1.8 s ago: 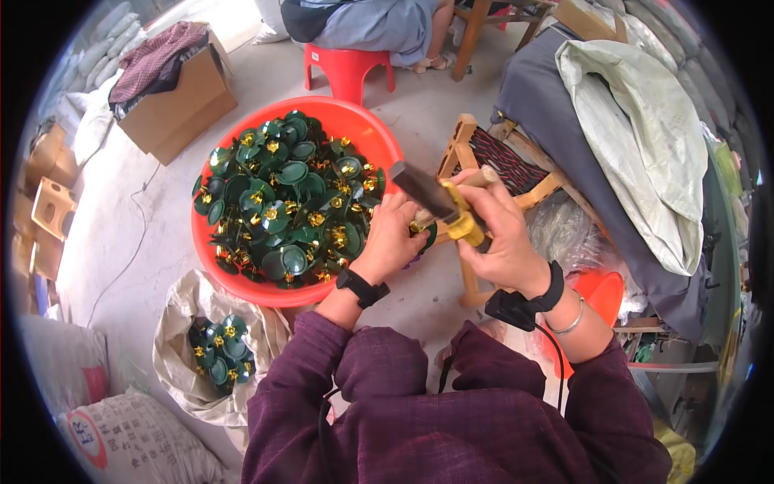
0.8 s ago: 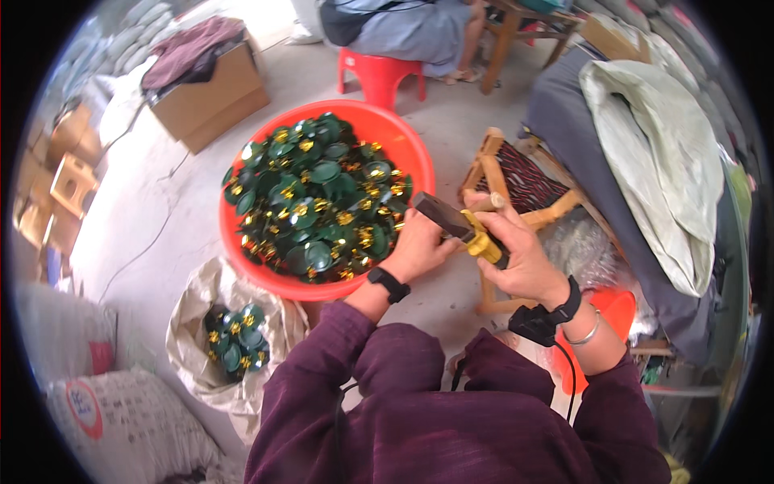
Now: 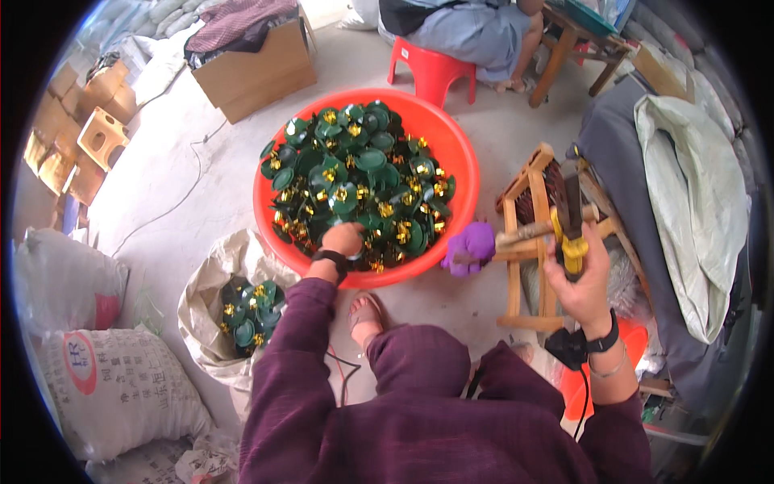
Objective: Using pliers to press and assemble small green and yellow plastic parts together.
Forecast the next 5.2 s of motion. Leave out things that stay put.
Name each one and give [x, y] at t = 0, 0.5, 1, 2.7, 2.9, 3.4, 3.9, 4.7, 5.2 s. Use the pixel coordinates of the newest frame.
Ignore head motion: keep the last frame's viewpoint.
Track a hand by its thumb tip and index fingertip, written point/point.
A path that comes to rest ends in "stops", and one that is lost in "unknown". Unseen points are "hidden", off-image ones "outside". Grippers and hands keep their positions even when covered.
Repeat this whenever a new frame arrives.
yellow-handled pliers: [572, 227] [572, 237] [586, 237] [499, 256] [586, 224] [590, 233] [600, 224] [721, 209] [501, 245]
short wooden stick: [538, 230] [547, 238] [565, 238] [518, 229] [527, 232] [543, 239] [553, 224] [517, 218] [523, 221]
green disc with gold center: hidden hidden [333, 228] hidden [331, 259] hidden hidden hidden hidden
green disc with gold center: hidden hidden hidden hidden hidden hidden [490, 233] [494, 253] hidden
left hand: [360, 238]/[361, 232] [375, 245]/[371, 238] [340, 224]/[340, 220] [465, 245]/[469, 227] [335, 264]/[334, 250] [368, 265]/[374, 258] [477, 236]/[488, 222] [505, 243]/[501, 236] [498, 244]/[500, 229]
right hand: [552, 267]/[557, 223] [555, 276]/[561, 234] [568, 272]/[578, 233] [512, 279]/[510, 240] [550, 260]/[559, 221] [562, 266]/[568, 223] [570, 256]/[582, 215] [663, 216]/[681, 185] [515, 271]/[513, 233]

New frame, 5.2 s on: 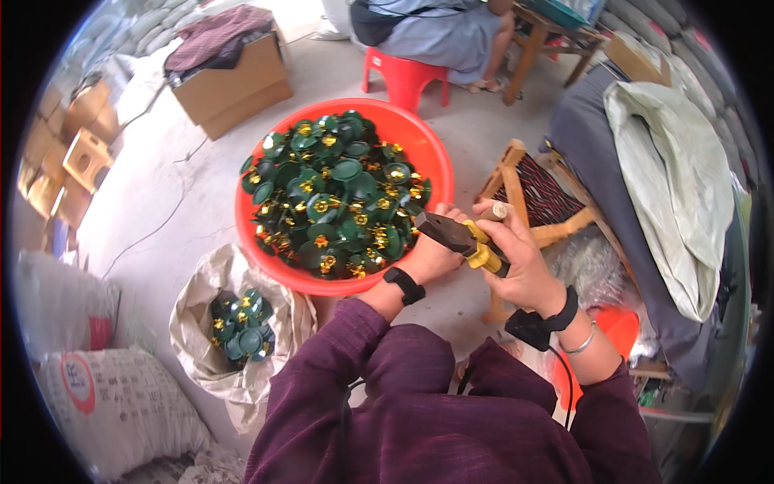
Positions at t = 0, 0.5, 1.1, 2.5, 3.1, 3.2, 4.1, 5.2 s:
yellow-handled pliers: [466, 242] [561, 222] [564, 219] [509, 250] [559, 210] [562, 211] [554, 221] [471, 234]
short wooden stick: [486, 217] [521, 222] [531, 218] hidden [506, 222] [508, 222] [507, 227] [503, 211]
green disc with gold center: hidden hidden [336, 209] hidden [277, 318] hidden hidden hidden
green disc with gold center: hidden hidden hidden hidden hidden hidden [340, 243] [456, 255]
left hand: [469, 242]/[470, 227] [283, 281]/[280, 265] [338, 219]/[339, 206] [471, 243]/[474, 228] [277, 278]/[263, 259] [274, 242]/[257, 223] [339, 235]/[331, 242] [450, 270]/[455, 263]
right hand: [484, 266]/[476, 229] [537, 253]/[539, 215] [545, 247]/[550, 202] [525, 264]/[524, 221] [531, 246]/[536, 203] [534, 249]/[538, 205] [529, 253]/[533, 217] [496, 255]/[488, 216]

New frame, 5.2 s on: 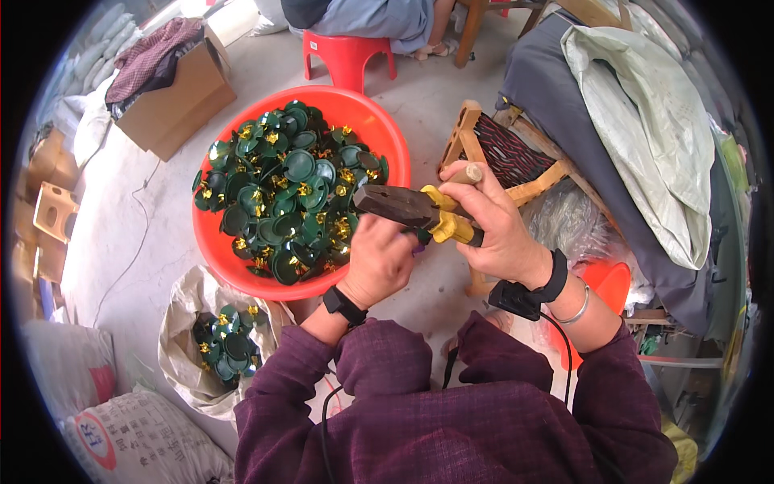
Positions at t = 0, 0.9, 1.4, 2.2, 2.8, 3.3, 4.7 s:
yellow-handled pliers: [426, 214] [451, 227] [526, 170] [516, 172] [432, 216] [483, 209] [514, 171]
green disc with gold center: [418, 235] [299, 292] [253, 315] [253, 315] [253, 315] [253, 315] hidden
green disc with gold center: hidden hidden hidden [406, 212] [419, 220] [428, 226] hidden
left hand: [414, 253]/[418, 245] [437, 217]/[442, 202] [228, 308]/[214, 294] [400, 203]/[407, 201] [434, 223]/[439, 206] [433, 214]/[432, 199] [269, 236]/[271, 220]
right hand: [459, 233]/[440, 191] [476, 234]/[458, 195] [502, 213]/[503, 169] [495, 222]/[493, 168] [463, 231]/[450, 188] [508, 227]/[505, 184] [506, 213]/[507, 164]

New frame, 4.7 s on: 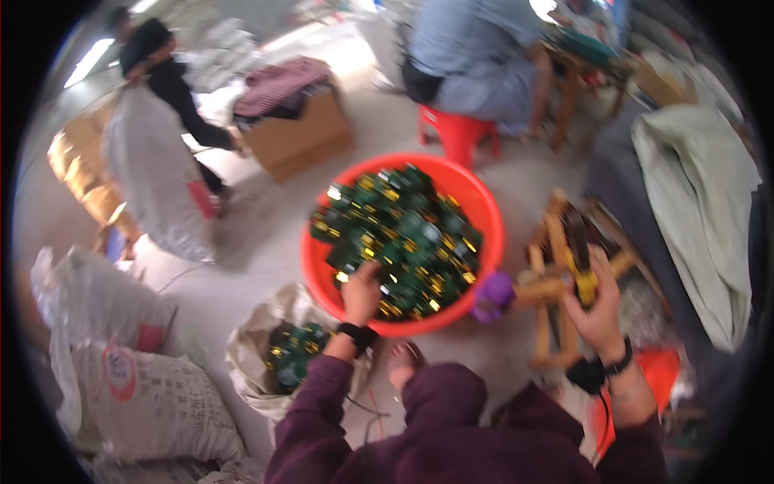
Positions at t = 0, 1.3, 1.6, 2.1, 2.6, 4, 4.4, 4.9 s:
yellow-handled pliers: [580, 260] [558, 269] [561, 258] [542, 268] [516, 280] [528, 284] stops
open white sack of green parts: [288, 351] [307, 352] [317, 355] [323, 349] [315, 351] [324, 346] stops
left hand: [373, 278]/[379, 265] [269, 372]/[237, 378] [314, 385]/[307, 383] [342, 367]/[318, 366] [331, 374]/[319, 369] stops
right hand: [570, 294]/[576, 254] [565, 289]/[552, 254] [563, 279]/[558, 246] [554, 286]/[546, 251] [537, 297]/[530, 264] [541, 304]/[531, 266] stops

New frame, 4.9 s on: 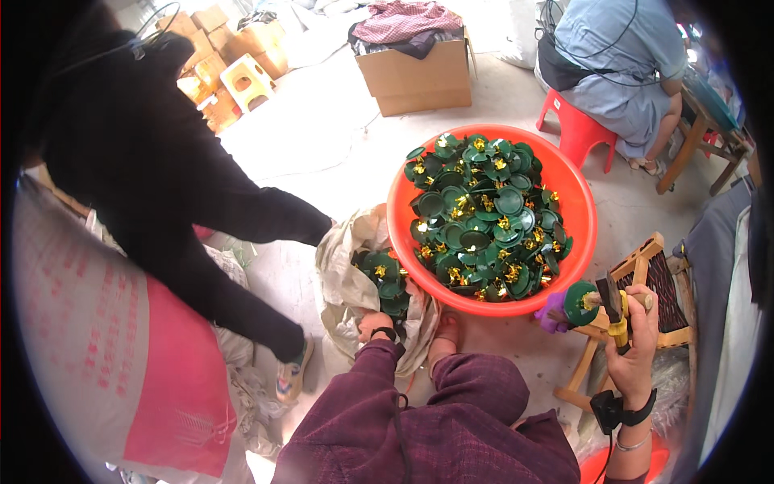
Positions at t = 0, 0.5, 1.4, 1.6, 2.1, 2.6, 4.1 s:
yellow-handled pliers: [614, 315] [622, 316] [618, 312] [617, 311] [620, 306] [617, 308] [598, 306]
short wooden stick: [622, 301] [610, 301] [608, 301] [608, 300] [607, 299] [606, 300] [628, 302]
red basin of green parts: [492, 220] [492, 220] [491, 224] [495, 220] [509, 199] stops
open white sack of green parts: [377, 288] [380, 284] [349, 276] [349, 276] [351, 274] [351, 277] [361, 262]
left hand: [375, 315]/[360, 307] [359, 292]/[351, 285] [438, 280]/[432, 288] [445, 284]/[440, 288] [428, 288]/[417, 273] [408, 276]/[408, 269] [555, 289]/[571, 250]

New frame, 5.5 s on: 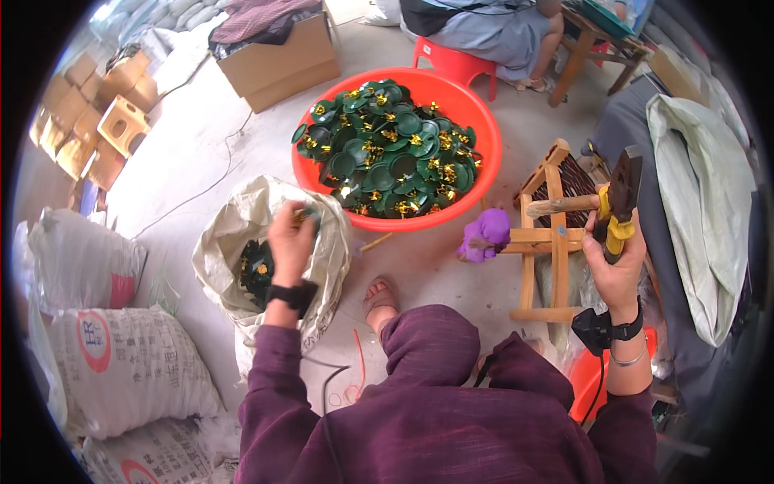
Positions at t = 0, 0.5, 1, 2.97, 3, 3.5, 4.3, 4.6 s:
yellow-handled pliers: [620, 208] [608, 220] [612, 224] [626, 201] [623, 199] [616, 211] [578, 195] [536, 226]
short wooden stick: [568, 204] [565, 216] [582, 221] [574, 197] [571, 201] [573, 211] [552, 198] [566, 209]
left hand: [312, 223]/[306, 207] [395, 204]/[403, 198] [400, 195]/[397, 186] [317, 213]/[313, 195] [304, 212]/[300, 194] [372, 212]/[371, 209] [474, 253]/[478, 242] [471, 251]/[476, 241]
right hand: [591, 237]/[608, 193] [584, 251]/[589, 213] [595, 252]/[601, 216] [591, 232]/[602, 187] [593, 234]/[604, 190] [593, 246]/[597, 208] [566, 234]/[576, 191] [550, 253]/[553, 209]

